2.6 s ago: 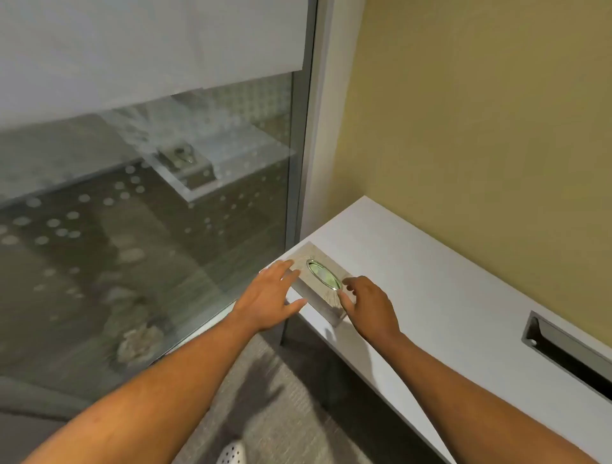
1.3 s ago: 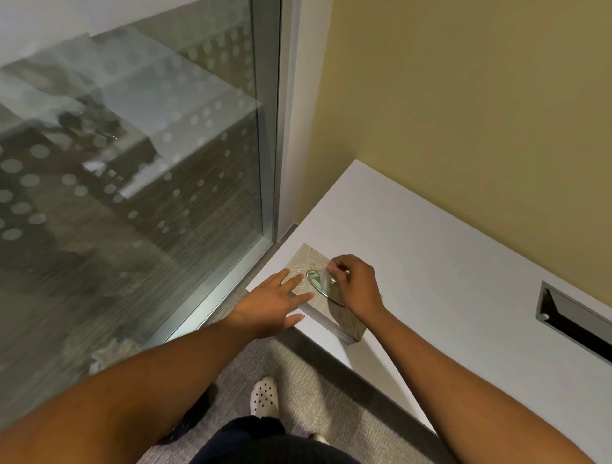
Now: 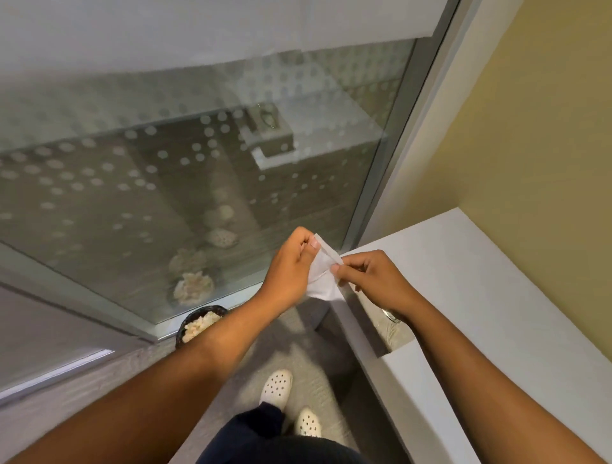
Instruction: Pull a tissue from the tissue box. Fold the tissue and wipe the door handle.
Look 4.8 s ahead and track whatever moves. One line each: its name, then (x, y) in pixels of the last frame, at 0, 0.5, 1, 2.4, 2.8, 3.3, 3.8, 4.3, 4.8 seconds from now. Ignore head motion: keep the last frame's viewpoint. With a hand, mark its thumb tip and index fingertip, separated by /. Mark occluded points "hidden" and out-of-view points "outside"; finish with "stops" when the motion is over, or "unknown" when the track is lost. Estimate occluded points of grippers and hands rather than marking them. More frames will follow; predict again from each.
white paper tissue: (323, 271) (268, 291) (120, 324) outside outside outside outside outside outside
left hand: (312, 241)/(311, 254) (255, 284)/(252, 292) (96, 322)/(101, 341) outside outside outside outside outside outside
right hand: (333, 265)/(326, 270) (269, 274)/(265, 279) (140, 292)/(142, 307) outside outside outside outside outside outside

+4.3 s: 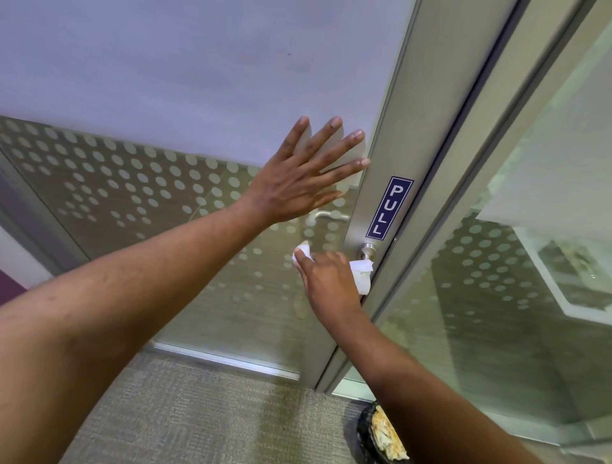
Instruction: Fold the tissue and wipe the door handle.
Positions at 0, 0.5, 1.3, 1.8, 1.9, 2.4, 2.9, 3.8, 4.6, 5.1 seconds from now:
white paper tissue: (342, 269) (339, 265) (343, 267) (347, 267) (347, 269) (355, 277) (359, 271) (358, 272) (343, 284) (318, 286)
right hand: (302, 264)/(302, 254) (316, 271)/(313, 259) (331, 275)/(326, 262) (337, 273)/(329, 256) (340, 275)/(333, 258) (366, 265)/(370, 262) (368, 264)/(369, 264) (366, 272)/(362, 271) (344, 281)/(336, 271) (325, 279)/(318, 268)

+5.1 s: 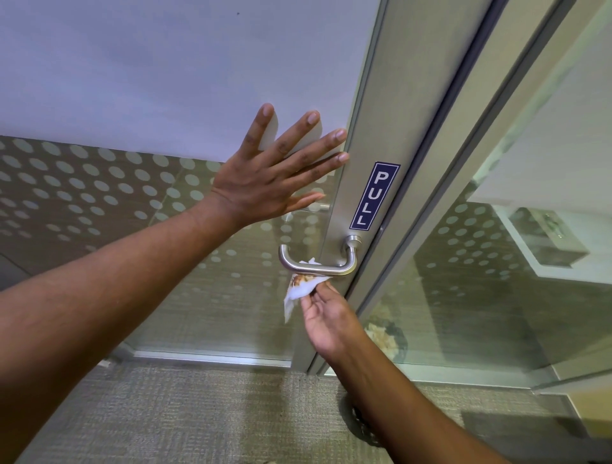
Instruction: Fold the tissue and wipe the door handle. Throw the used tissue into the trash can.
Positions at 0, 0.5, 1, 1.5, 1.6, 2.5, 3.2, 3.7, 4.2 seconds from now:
white paper tissue: (302, 288) (295, 301) (340, 305) (351, 312) (353, 311) (378, 321) (509, 381) (475, 380) hidden
left hand: (319, 185)/(337, 139) (300, 221)/(303, 187) (306, 315)/(320, 311) (337, 315)/(346, 297) (347, 307)/(359, 299) (366, 309)/(376, 313) (493, 372)/(498, 360) (428, 392)/(442, 388) (443, 397)/(455, 393)
right hand: (309, 280)/(301, 268) (302, 298)/(289, 288) (364, 304)/(349, 287) (375, 305)/(362, 301) (362, 316)/(349, 310) (404, 322)/(393, 320) (522, 381)/(518, 369) (488, 393)/(481, 381) (525, 378)/(517, 371)

